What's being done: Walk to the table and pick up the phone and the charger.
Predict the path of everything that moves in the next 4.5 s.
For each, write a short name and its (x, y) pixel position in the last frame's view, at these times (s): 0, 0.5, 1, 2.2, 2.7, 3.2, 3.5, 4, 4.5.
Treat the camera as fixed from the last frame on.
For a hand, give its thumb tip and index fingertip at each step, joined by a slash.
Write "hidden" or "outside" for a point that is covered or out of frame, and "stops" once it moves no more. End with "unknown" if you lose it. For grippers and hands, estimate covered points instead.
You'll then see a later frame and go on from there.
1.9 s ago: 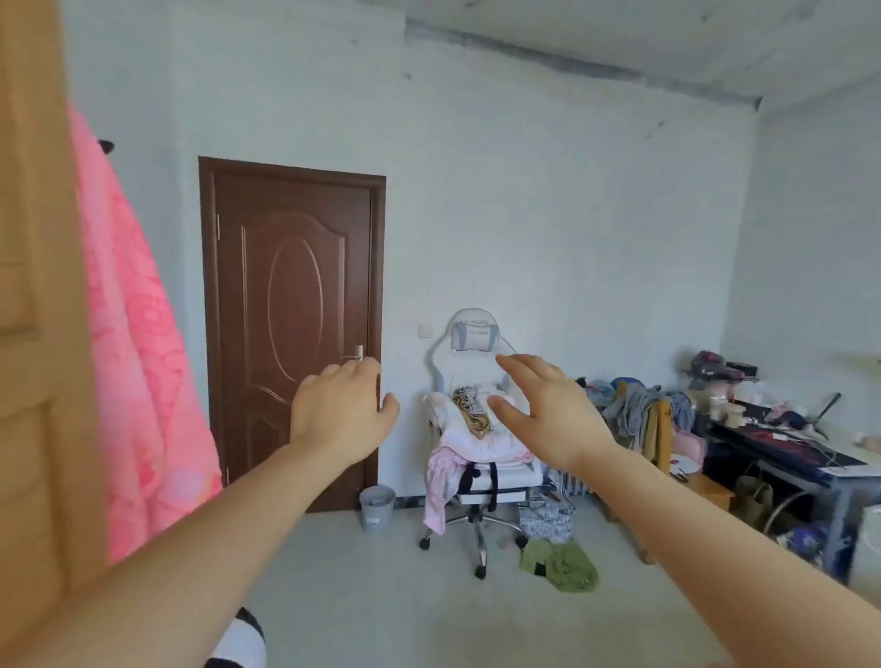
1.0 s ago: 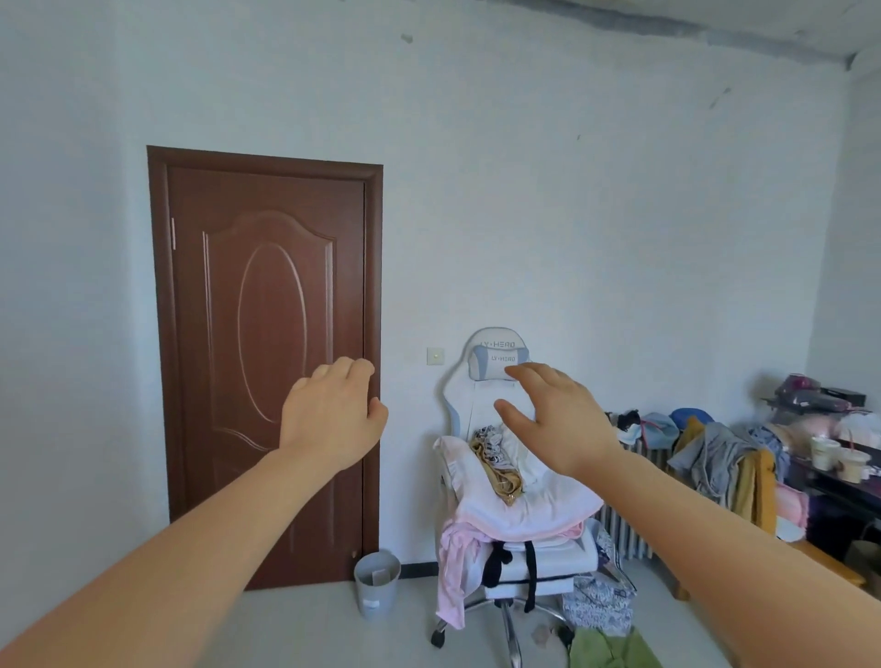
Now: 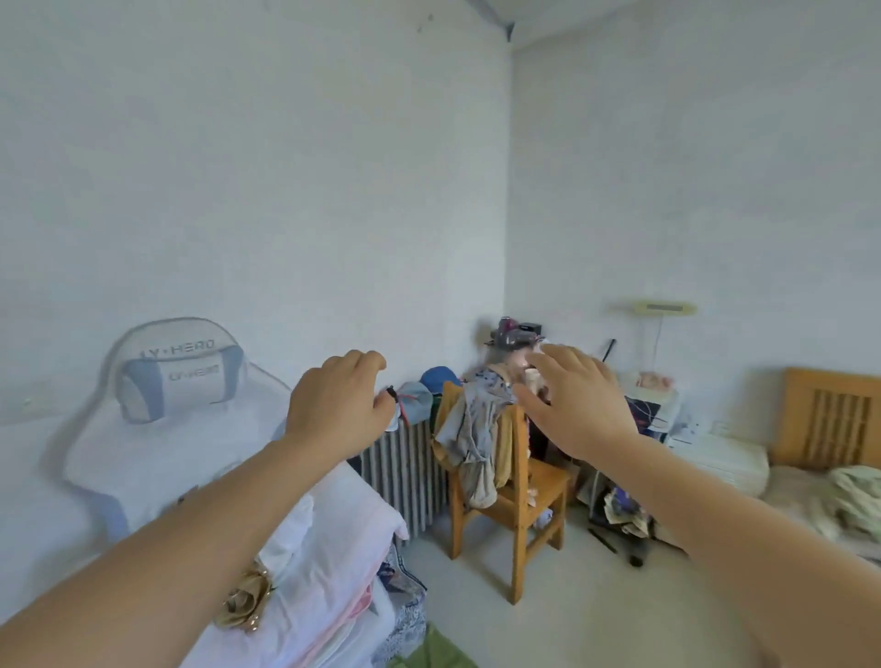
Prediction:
left hand: (382, 384)/(380, 359) (584, 361)/(582, 349) (661, 335)/(659, 325) (661, 315)/(659, 309) (638, 332)/(635, 330) (602, 357)/(598, 357) (601, 376)/(595, 379) (602, 387)/(598, 398) (598, 394)/(585, 401)
right hand: (517, 383)/(526, 354) (695, 366)/(705, 344) (749, 343)/(760, 325) (706, 324)/(712, 317) (680, 338)/(682, 333) (638, 357)/(638, 353) (629, 373)/(628, 372) (621, 388)/(621, 385) (615, 394)/(622, 390)

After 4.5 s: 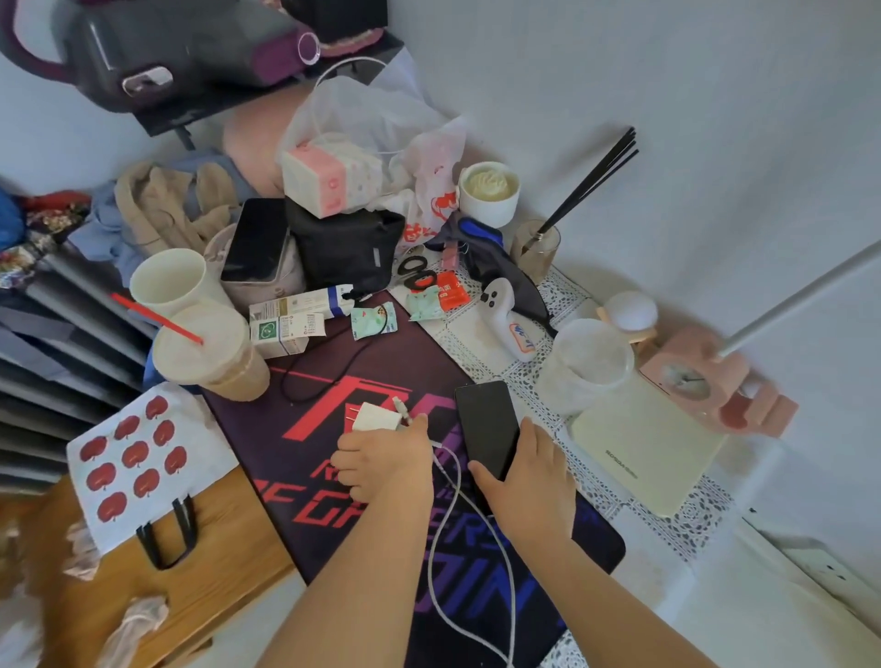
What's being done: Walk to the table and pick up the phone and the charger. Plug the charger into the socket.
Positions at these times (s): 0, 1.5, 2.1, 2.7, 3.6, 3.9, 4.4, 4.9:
black smartphone: (489, 434) (499, 435) (511, 460) (667, 561) outside outside outside outside
white charger adapter: (376, 420) (399, 397) (416, 414) (590, 485) outside outside (830, 597) (822, 593)
white charging cable: (458, 537) (421, 582) (441, 566) (538, 627) outside outside outside outside
left hand: (422, 412)/(349, 445) (414, 419)/(383, 371) (439, 438)/(411, 389) (611, 537)/(596, 467) outside outside (846, 608)/(831, 607) (843, 610)/(813, 582)
right hand: (473, 454)/(531, 413) (466, 465)/(530, 437) (486, 459)/(512, 454) (642, 556)/(663, 550) outside outside outside outside

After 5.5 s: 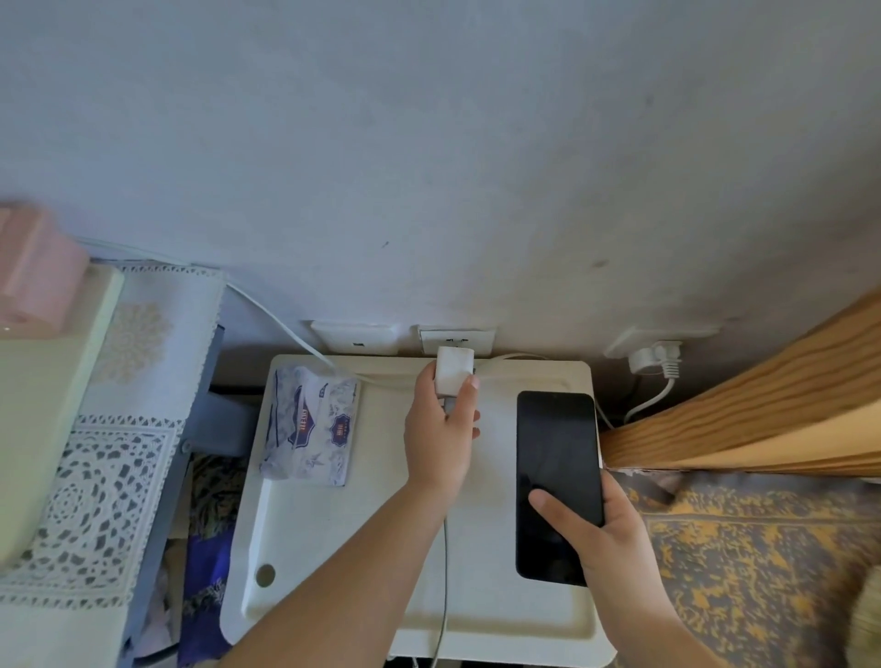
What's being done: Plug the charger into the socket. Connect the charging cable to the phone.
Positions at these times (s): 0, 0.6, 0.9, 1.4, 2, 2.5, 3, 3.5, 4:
black smartphone: (559, 486) (559, 502) (568, 505) (557, 507) (553, 519) (561, 532) (560, 538) (547, 552) (549, 547)
white charging cable: (446, 572) (445, 584) (447, 587) (446, 597) (448, 585) (449, 587) (447, 583) (429, 556) (417, 551)
left hand: (469, 376)/(448, 359) (470, 367)/(460, 376) (467, 366)/(458, 379) (463, 363)/(452, 377) (460, 370)/(470, 376) (459, 361)/(464, 370) (461, 358)/(464, 366) (392, 406)/(381, 447) (401, 425)/(395, 439)
right hand: (531, 498)/(550, 465) (531, 515)/(548, 490) (538, 518)/(555, 486) (528, 522)/(548, 491) (523, 535)/(545, 503) (531, 547)/(551, 519) (531, 555)/(549, 527) (517, 567)/(535, 533) (521, 559)/(542, 527)

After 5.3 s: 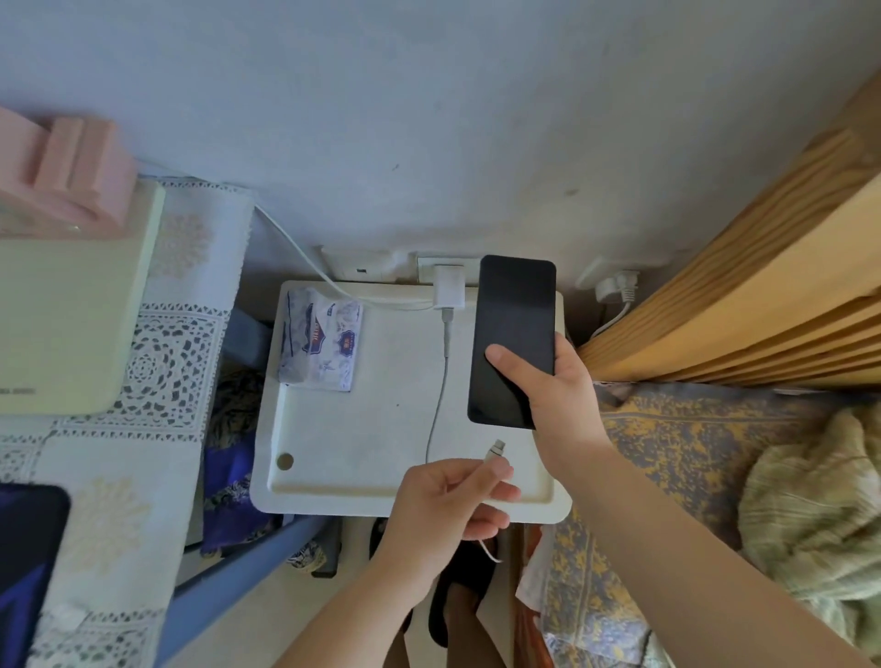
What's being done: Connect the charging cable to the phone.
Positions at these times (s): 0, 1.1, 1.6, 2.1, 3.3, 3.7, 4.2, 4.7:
black smartphone: (512, 342) (509, 352) (511, 348) (516, 355) (513, 352) (510, 348) (510, 361) (506, 364)
left hand: (508, 459)/(518, 472) (510, 439)/(520, 444) (515, 440)/(522, 446) (520, 452)/(524, 457) (516, 451)/(526, 459) (514, 443)/(527, 455) (511, 442)/(522, 450) (506, 443)/(518, 455)
right hand: (491, 351)/(511, 326) (491, 356)/(507, 335) (491, 352)/(512, 331) (496, 357)/(516, 336) (493, 351)/(521, 333) (491, 347)/(520, 331) (496, 352)/(512, 344) (491, 356)/(512, 348)

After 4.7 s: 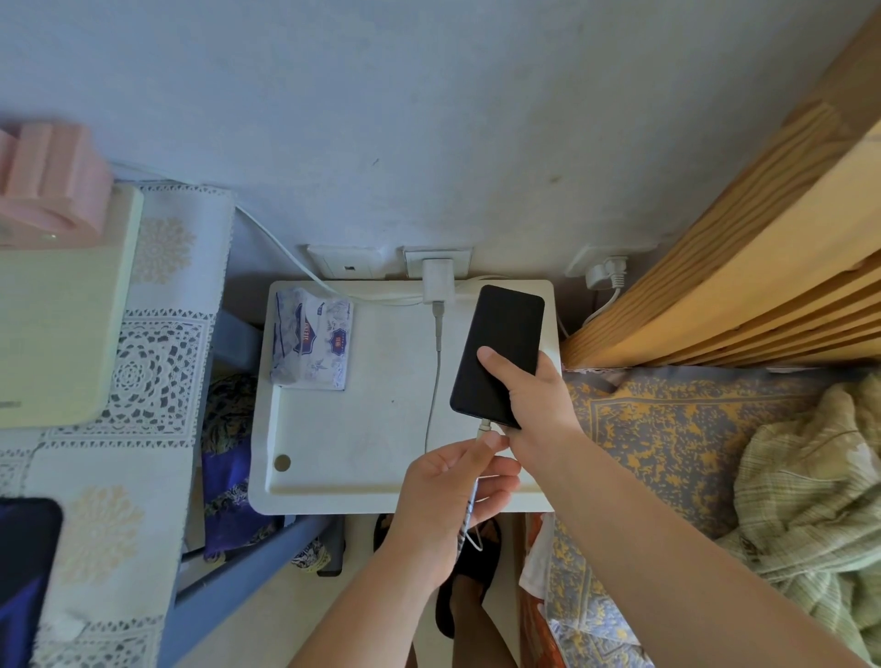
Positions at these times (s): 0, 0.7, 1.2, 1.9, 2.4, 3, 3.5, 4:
black smartphone: (498, 355) (495, 348) (487, 366) (497, 388) (500, 378) (504, 357) stops
white charging cable: (427, 435) (429, 439) (430, 446) (431, 461) (431, 456) (431, 455) (431, 456) (429, 449)
left hand: (500, 434)/(512, 445) (505, 431)/(516, 442) (508, 448)/(515, 467) (518, 457)/(528, 470) (518, 444)/(521, 451) (511, 436)/(524, 440) (502, 435)/(521, 450) (501, 429)/(499, 426)
right hand: (482, 348)/(504, 340) (474, 347)/(498, 336) (468, 371)/(489, 359) (477, 392)/(491, 383) (511, 370)/(501, 382) (528, 410)/(539, 386) (540, 418)/(545, 394) (538, 443)/(533, 424)

